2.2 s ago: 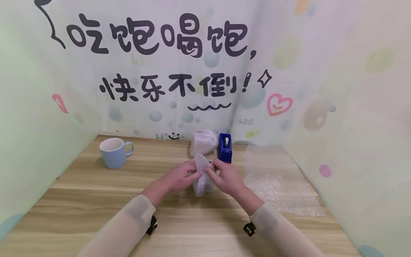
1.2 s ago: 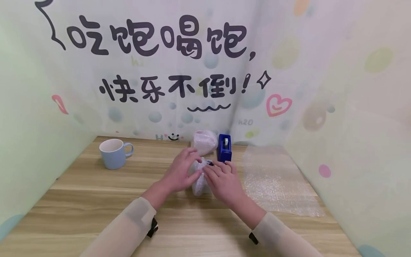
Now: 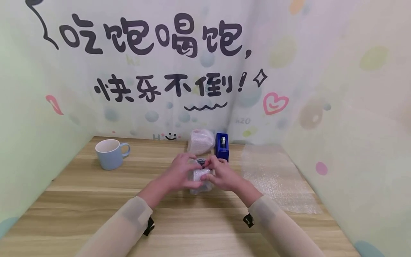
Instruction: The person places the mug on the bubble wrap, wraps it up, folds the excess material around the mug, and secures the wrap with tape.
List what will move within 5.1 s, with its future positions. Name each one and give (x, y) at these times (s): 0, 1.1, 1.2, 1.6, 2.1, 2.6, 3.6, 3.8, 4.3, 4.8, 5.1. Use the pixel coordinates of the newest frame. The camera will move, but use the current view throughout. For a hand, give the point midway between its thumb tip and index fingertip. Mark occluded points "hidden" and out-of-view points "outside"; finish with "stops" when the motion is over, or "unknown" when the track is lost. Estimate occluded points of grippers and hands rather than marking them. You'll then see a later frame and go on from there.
strip of clear tape: hidden hidden hidden hidden hidden (224, 146) (222, 147) (223, 151) (223, 165) stops
right hand: (203, 171) (214, 150) (223, 146) (225, 146) (222, 145) (222, 150) (221, 155) (220, 160) (220, 179) (224, 182) (222, 166)

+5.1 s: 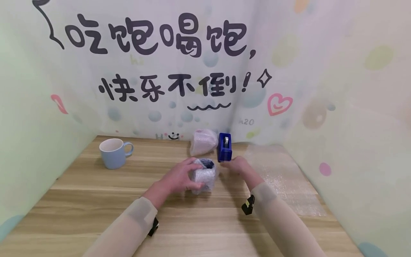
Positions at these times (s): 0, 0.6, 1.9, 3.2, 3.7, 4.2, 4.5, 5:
strip of clear tape: (225, 167) (226, 170) (215, 155) (206, 156) (205, 160) (207, 158) (202, 164) (202, 164)
right hand: (225, 167) (225, 159) (214, 147) (204, 148) (203, 154) (207, 154) (202, 160) (202, 159)

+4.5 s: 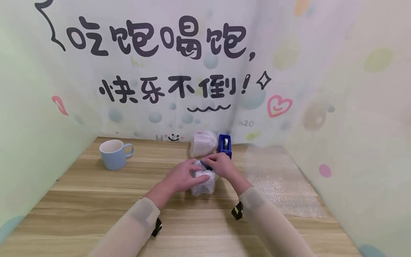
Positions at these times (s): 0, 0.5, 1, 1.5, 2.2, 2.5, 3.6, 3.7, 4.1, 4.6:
bubble-wrapped dark mug: (204, 178) (204, 179) (204, 179) (203, 177) (199, 177) (194, 177) (173, 155) (174, 151) (177, 142) (178, 140)
left hand: (205, 174) (204, 171) (206, 175) (203, 169) (192, 162) (184, 172) (163, 157) (164, 153) (171, 148) (175, 148)
right hand: (202, 161) (202, 160) (203, 160) (211, 155) (204, 185) (208, 180) (185, 154) stops

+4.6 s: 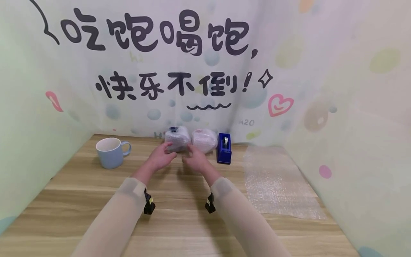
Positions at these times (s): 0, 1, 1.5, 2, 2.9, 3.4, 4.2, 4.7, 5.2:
clear bubble wrap sheet: (280, 182) (280, 182) (280, 181) (252, 173) (193, 157) (188, 210) (193, 201) stops
left hand: (174, 147) (174, 165) (167, 170) (169, 171) (143, 150) (171, 189) (175, 190) (163, 163) (108, 147)
right hand: (184, 151) (230, 169) (261, 191) unknown

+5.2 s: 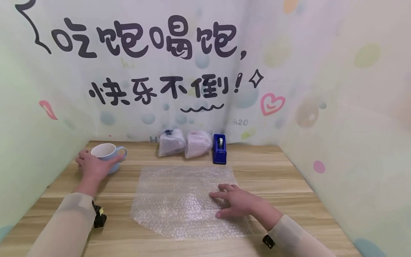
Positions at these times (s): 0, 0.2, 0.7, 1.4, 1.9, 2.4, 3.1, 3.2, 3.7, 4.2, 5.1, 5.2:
light blue mug: (106, 158) (106, 158) (126, 152) (193, 171) (196, 175) stops
left hand: (103, 152) (104, 154) (124, 149) (191, 166) (195, 171) (196, 172) (196, 171) (196, 171) (196, 172) (196, 171) (195, 171) (190, 169)

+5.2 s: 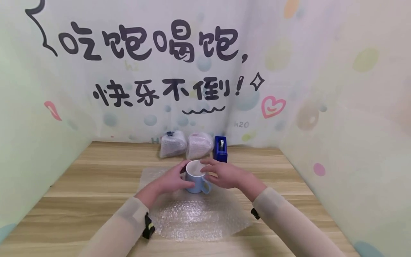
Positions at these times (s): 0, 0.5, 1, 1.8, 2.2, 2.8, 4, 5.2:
clear bubble wrap sheet: (192, 202) (189, 202) (189, 202) (196, 202) (200, 204) (203, 204) (211, 200) (205, 183)
left hand: (191, 170) (139, 169) (145, 174) (180, 162) (190, 170) (193, 178) (198, 177) (195, 175)
right hand: (203, 175) (203, 175) (203, 176) (203, 176) (203, 176) (203, 175) (207, 169) (197, 166)

